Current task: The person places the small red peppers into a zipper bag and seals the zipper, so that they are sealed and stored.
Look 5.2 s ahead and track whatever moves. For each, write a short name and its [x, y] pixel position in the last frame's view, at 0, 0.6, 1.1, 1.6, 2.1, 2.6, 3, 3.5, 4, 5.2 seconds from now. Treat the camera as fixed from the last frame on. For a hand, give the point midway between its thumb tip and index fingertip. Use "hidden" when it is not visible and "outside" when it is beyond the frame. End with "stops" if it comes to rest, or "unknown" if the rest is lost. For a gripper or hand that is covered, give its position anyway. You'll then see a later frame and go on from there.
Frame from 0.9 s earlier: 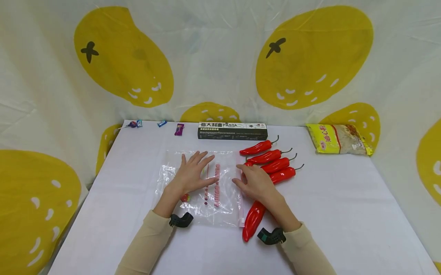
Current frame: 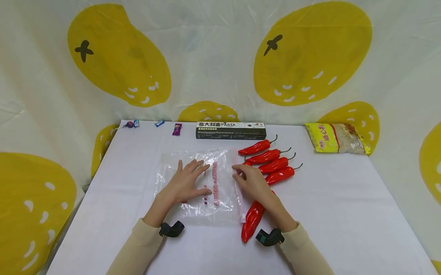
small red pepper: [248, 171] [248, 171] [248, 171] [248, 171] [248, 171] [247, 174] [252, 174] [224, 182] [209, 191] [209, 191]
left hand: [214, 179] [213, 179] [208, 173] [203, 169] stops
right hand: [237, 173] [239, 169] [243, 164] [237, 179] [248, 168] [249, 171] [264, 153] [238, 173] [243, 175] [290, 175]

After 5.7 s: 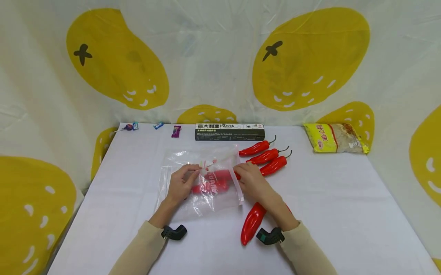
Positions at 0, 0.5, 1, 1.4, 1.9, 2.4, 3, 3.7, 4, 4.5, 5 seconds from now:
small red pepper: [273, 166] [266, 170] [273, 168] [276, 167] [221, 169] [221, 169] [221, 169] hidden hidden hidden hidden
small red pepper: [277, 210] [277, 210] [277, 210] [277, 210] [277, 210] [277, 210] [275, 205] [225, 168] [214, 170] [215, 172] [215, 168]
right hand: [237, 177] [262, 164] [285, 167] [283, 169] [239, 171] [258, 176] [276, 182] [251, 161] [237, 166] [237, 173] [252, 180]

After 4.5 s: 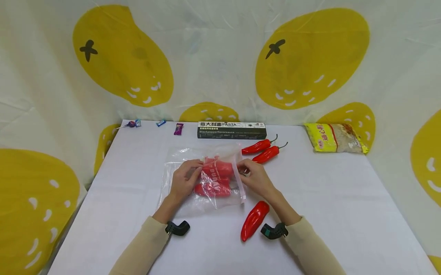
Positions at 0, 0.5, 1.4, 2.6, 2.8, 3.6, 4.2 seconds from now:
small red pepper: [254, 221] [254, 221] [263, 185] [221, 178] stops
small red pepper: [266, 155] [266, 155] [266, 155] [266, 155] [263, 158] [268, 162] [251, 160]
right hand: [239, 171] [255, 178] [279, 185] [248, 171] [268, 156] [282, 163] [263, 163]

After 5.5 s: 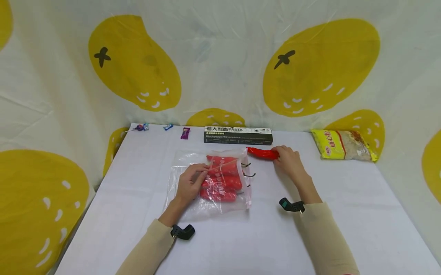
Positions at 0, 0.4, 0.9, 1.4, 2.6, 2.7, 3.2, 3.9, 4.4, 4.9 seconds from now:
clear plastic zipper bag: [209, 185] [209, 185] [208, 185] [209, 186] [209, 186] [209, 186] [230, 176] [248, 177] stops
small red pepper: [264, 154] [273, 163] [265, 187] [233, 191] hidden hidden hidden hidden hidden hidden
left hand: [210, 172] [210, 172] [211, 172] [211, 172] [254, 209] [253, 209] [245, 192] [207, 149] stops
right hand: [280, 155] [287, 168] [280, 186] [250, 189] [252, 156] [253, 157] [276, 154] [311, 149] [253, 149] [211, 151]

